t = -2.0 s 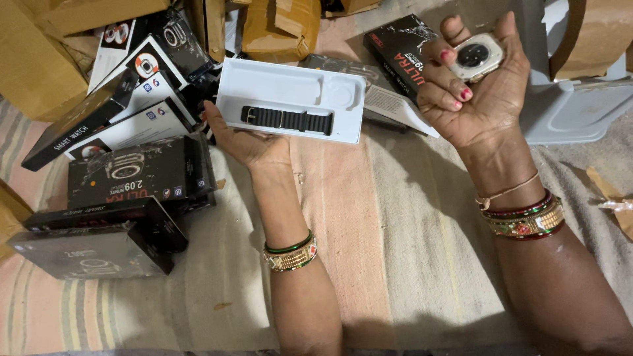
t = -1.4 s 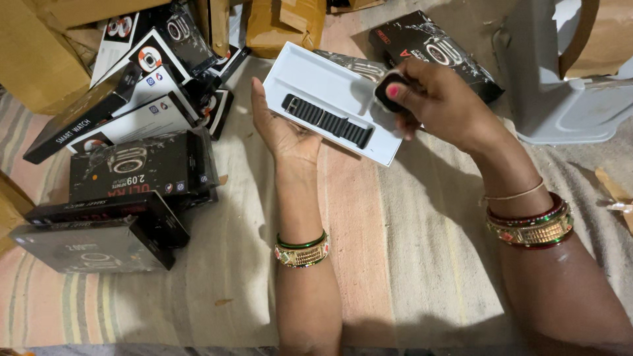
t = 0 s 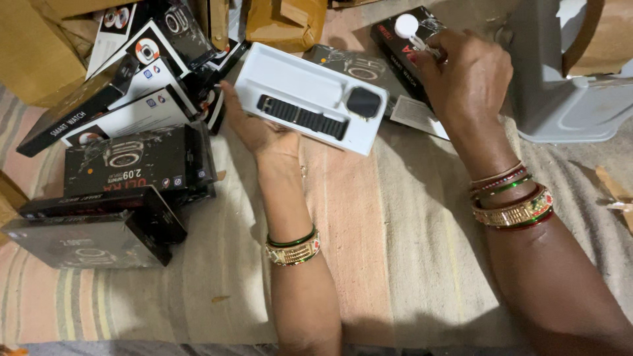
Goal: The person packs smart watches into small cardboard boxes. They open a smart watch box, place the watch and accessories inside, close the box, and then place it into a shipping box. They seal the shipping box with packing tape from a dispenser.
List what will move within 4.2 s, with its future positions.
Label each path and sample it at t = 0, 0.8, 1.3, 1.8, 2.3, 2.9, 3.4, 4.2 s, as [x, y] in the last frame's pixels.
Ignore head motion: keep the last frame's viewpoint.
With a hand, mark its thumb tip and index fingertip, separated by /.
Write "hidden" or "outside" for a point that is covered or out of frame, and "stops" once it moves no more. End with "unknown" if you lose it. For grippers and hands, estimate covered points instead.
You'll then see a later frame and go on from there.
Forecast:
white tray with black strap: [311, 98] [304, 100] [371, 114] [330, 100] [332, 122] [333, 135] hidden hidden
silver smart watch body: [363, 102] [356, 100] [421, 140] [382, 99] hidden hidden hidden hidden
white charging cable: [415, 37] [282, 88] [373, 99] [288, 77] hidden hidden hidden hidden
white paper leaflet: [417, 117] [403, 115] [391, 88] [331, 98] hidden hidden hidden hidden
black smart watch box: [408, 49] [408, 49] [408, 49] [417, 54] [338, 94] [332, 101] [345, 97] outside
left hand: [226, 90]/[258, 64] [210, 91]/[242, 63] [295, 72]/[331, 67] [240, 86]/[275, 75] [255, 79]/[292, 66] [253, 84]/[293, 67] [334, 82]/[326, 71] outside
right hand: [413, 57]/[423, 51] [413, 129]/[406, 104] [403, 72]/[404, 67] [410, 79]/[438, 32] [376, 135]/[374, 63] [356, 161]/[344, 77] [356, 146]/[361, 72] outside

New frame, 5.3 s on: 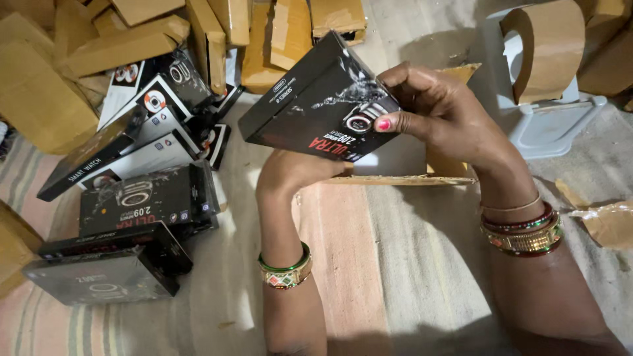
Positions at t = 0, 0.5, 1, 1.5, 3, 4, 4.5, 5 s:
black smart watch box: [321, 104] [378, 115] [408, 125] [366, 154] [366, 142] [371, 141] stops
brown cardboard shipping box: [410, 148] [417, 161] [411, 149] [375, 160] [371, 161] [380, 158] [364, 151] [364, 151]
left hand: [359, 167]/[349, 122] [371, 164]/[372, 124] [321, 140]/[326, 120] [287, 161]/[270, 165] [333, 166]/[300, 101] [344, 159]/[333, 125] [504, 95]/[591, 23] [551, 72]/[518, 76]
right hand: [383, 124]/[373, 96] [421, 123]/[404, 72] [457, 118]/[431, 88] [396, 144]/[389, 132] [430, 158]/[446, 58] [466, 146]/[491, 99] [553, 85]/[560, 90] [557, 62]/[580, 58]

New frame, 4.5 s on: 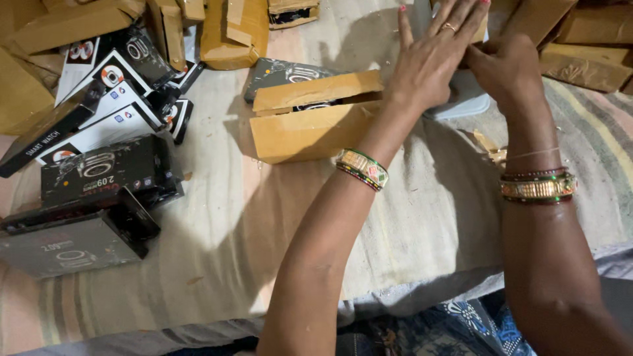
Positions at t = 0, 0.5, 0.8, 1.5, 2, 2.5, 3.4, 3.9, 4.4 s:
brown packing tape roll: [442, 20] [453, 19] [452, 0] outside outside outside stops
left hand: [431, 60]/outside [461, 34]/[440, 41] [445, 18]/[425, 42] [449, 48]/outside [444, 30]/outside [447, 39]/outside [444, 50]/outside [454, 49]/outside [445, 55]/outside
right hand: [467, 47]/[474, 52] [468, 26]/[485, 22] [455, 17]/outside outside [481, 11]/outside [470, 28]/[470, 2] [461, 17]/[466, 9] [478, 12]/[474, 3] [485, 27]/[489, 23]

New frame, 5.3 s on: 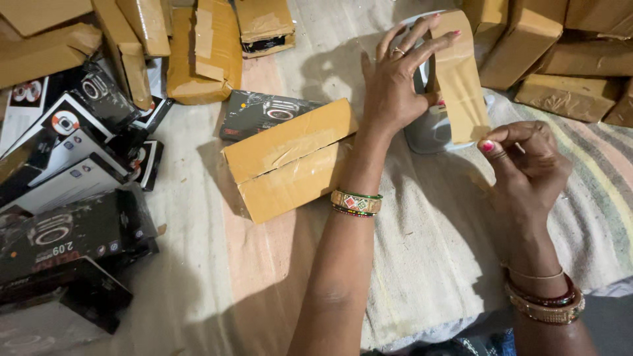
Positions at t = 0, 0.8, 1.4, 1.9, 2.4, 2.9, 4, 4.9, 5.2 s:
brown packing tape roll: [451, 47] [444, 55] [444, 55] [449, 53] [446, 54] [432, 51] stops
piece of brown tape: hidden hidden hidden [451, 132] [487, 138] [312, 152] hidden [292, 163] [289, 161]
left hand: [438, 97]/[452, 40] [376, 124]/[360, 71] [314, 166]/[303, 146] [453, 138]/[457, 33] [436, 142]/[434, 35] [297, 176]/[278, 148] [262, 185]/[191, 121] [278, 167]/[237, 150] [267, 173]/[246, 158]
right hand: [483, 139]/[488, 142] [466, 135]/[474, 138] [458, 129]/[463, 131] [459, 129]/[464, 135] [489, 143]/[497, 151] [322, 153]/[327, 148] [255, 154]/[260, 107] [302, 106]/[326, 87] [316, 137]/[342, 106]

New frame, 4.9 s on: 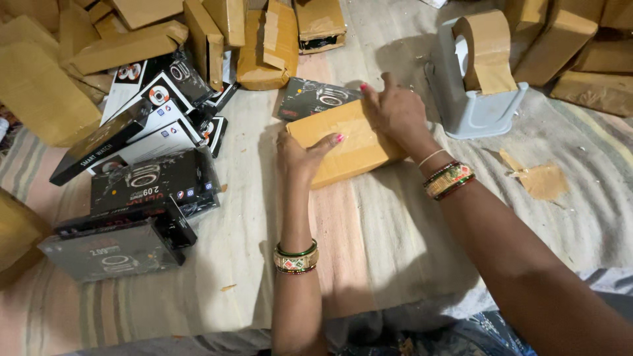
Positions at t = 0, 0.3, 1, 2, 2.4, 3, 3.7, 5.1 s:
brown cardboard shipping box: [346, 141] [344, 136] [350, 144] [354, 139] [368, 139] [364, 142] [364, 141] hidden
grey tape dispenser: [475, 94] [475, 94] [475, 94] [475, 94] [480, 84] [462, 63] [396, 87] [396, 87]
brown packing tape roll: [483, 44] [483, 44] [483, 44] [483, 44] [487, 36] [479, 27] [473, 20] hidden
piece of brown tape: [348, 138] [347, 135] [348, 139] [354, 132] [363, 131] [358, 136] [358, 138] hidden
left hand: [338, 138]/[303, 124] [329, 141]/[311, 130] [314, 158]/[304, 140] [341, 131]/[308, 116] [337, 131]/[318, 118] [323, 133]/[310, 120] [300, 128]/[299, 130] [251, 136]/[255, 134]
right hand: [362, 90]/[383, 77] [372, 115]/[396, 93] [386, 134]/[375, 117] [457, 105]/[511, 80] [459, 107]/[545, 59] [457, 83]/[530, 45] [399, 112]/[399, 98] [277, 173]/[276, 150]

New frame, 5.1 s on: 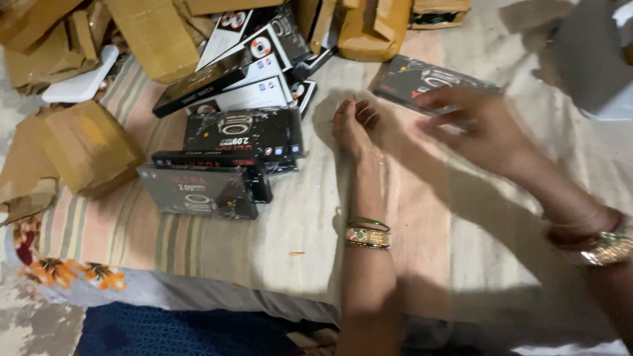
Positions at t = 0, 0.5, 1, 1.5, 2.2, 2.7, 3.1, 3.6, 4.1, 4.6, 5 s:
black smart watch box: [237, 132] [237, 125] [365, 89] [394, 93] [431, 49] [418, 63] [495, 48] [486, 59] [517, 49] stops
white plastic tray: hidden hidden [353, 98] [390, 105] [401, 100] [382, 113] [380, 98] [370, 94] [383, 88] [395, 88] [360, 101]
silver smart watch body: hidden hidden hidden hidden [362, 78] [348, 84] [414, 67] [507, 42] [507, 42] hidden hidden
orange watch strap: hidden hidden hidden hidden [438, 87] [420, 107] [438, 94] [465, 74] stops
white charging cable: hidden hidden hidden hidden [404, 121] [380, 132] [411, 126] [449, 120] [451, 113] [409, 112] [359, 119]
left hand: [350, 103]/[353, 102] [333, 114]/[343, 96] [327, 103]/[333, 86] [369, 97]/[353, 81] [331, 112]/[377, 90] [339, 114]/[368, 90] [400, 86]/[382, 81] [394, 83]/[369, 63] [369, 98]/[379, 55] [360, 84]/[404, 58] [316, 97]/[345, 63]
right hand: [396, 144]/[395, 120] [281, 155]/[260, 106] [406, 115]/[404, 90] [425, 124]/[422, 101] [480, 74]/[454, 89] [452, 93]/[427, 106] [491, 92]/[518, 59] [500, 84]/[512, 70] [465, 113]/[463, 105] [421, 121]/[429, 92] [446, 107]/[450, 103]

